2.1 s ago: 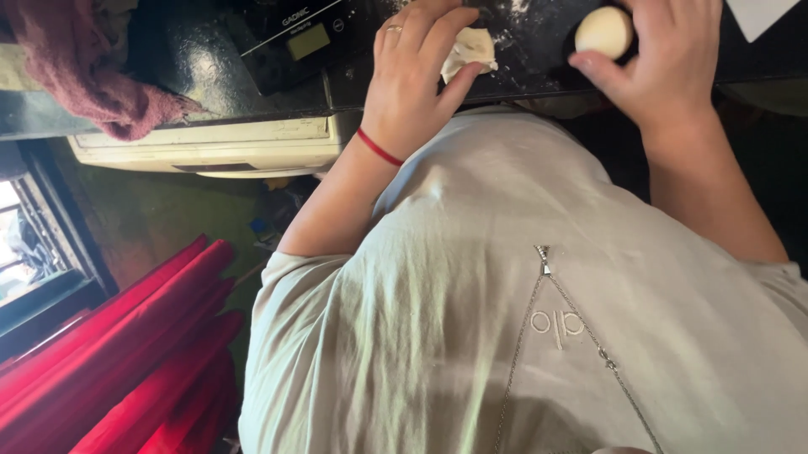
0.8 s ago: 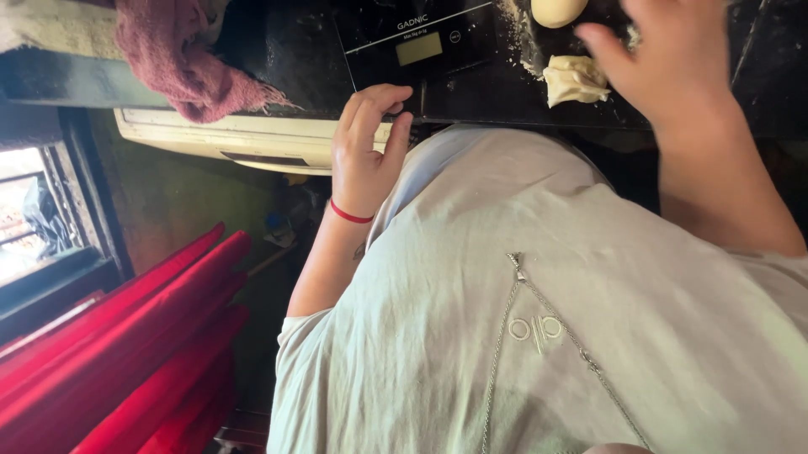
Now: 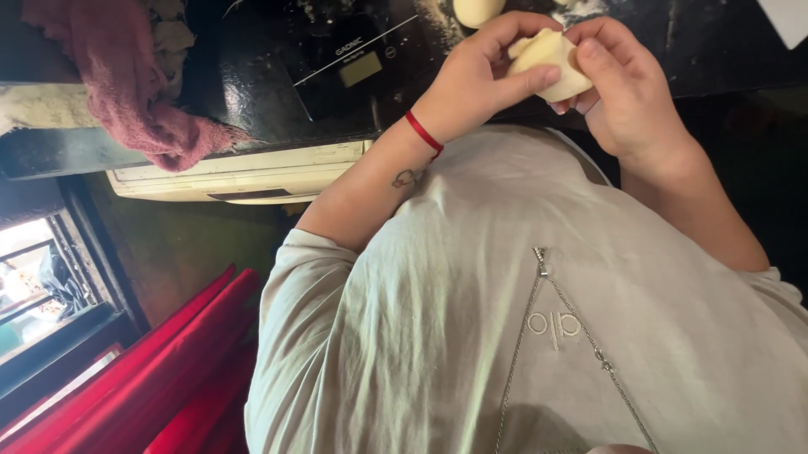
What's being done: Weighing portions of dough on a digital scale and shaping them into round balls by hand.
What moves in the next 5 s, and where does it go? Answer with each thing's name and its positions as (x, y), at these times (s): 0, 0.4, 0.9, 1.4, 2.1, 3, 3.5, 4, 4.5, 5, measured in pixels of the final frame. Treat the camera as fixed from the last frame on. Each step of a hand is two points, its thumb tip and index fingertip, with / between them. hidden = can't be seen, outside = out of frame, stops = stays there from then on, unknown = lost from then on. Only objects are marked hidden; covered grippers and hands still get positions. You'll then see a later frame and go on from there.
pale dough portion: (552, 64) (589, 47) (636, 15) (666, 24) (666, 35) (654, 43) (664, 52) (665, 26) (641, 37) (635, 44)
left hand: (559, 78)/(554, 16) (604, 39)/(600, 8) (643, 14)/(600, 13) (693, 37)/(707, 3) (703, 15)/outside (683, 37)/outside (709, 19)/outside (717, 50)/outside (698, 44)/(679, 10) (694, 41)/(685, 29)
right hand: (579, 46)/(566, 44) (615, 46)/(623, 31) (669, 51)/(693, 18) (686, 68)/(747, 22) (685, 78)/(729, 31) (688, 86)/(725, 36) (714, 81)/(731, 37) (743, 45)/(741, 27) (696, 47)/(698, 24) (678, 57)/(681, 29)

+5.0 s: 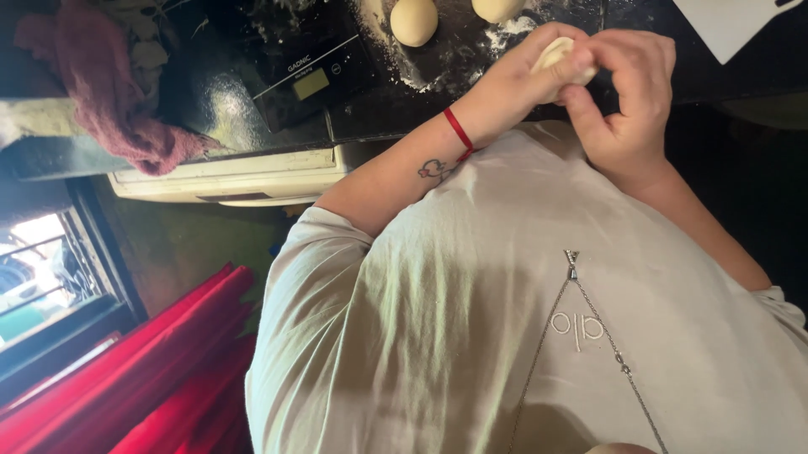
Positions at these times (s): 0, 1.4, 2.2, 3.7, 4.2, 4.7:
pale dough portion: (564, 62) (550, 68) (571, 116) (629, 43) (631, 34) (613, 37)
left hand: (589, 64)/(593, 50) (554, 32)/(589, 31) (595, 91)/(625, 79) (436, 67)/(426, 44) (430, 67)/(418, 42) (431, 67)/(419, 44)
right hand: (573, 79)/(578, 52) (571, 97)/(559, 47) (601, 82)/(536, 101) (604, 45)/(635, 26) (598, 39)/outside (573, 45)/(620, 23)

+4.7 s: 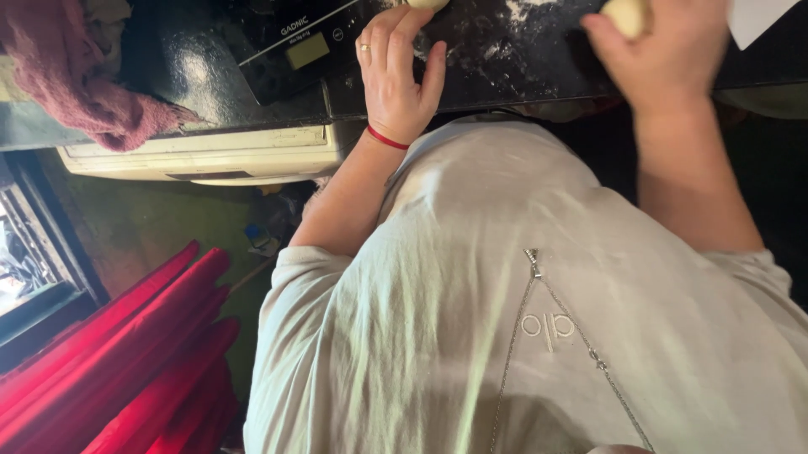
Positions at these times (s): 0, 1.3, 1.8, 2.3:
pale dough portion: (626, 16) (613, 48) (608, 40) (589, 48)
left hand: (439, 40)/(427, 12) (445, 39)/(440, 20) (446, 43)/(442, 24) (455, 46)/(451, 26)
right hand: (584, 23)/(635, 2) (582, 55)/(615, 19) (582, 50)/(611, 22) (557, 82)/(611, 8)

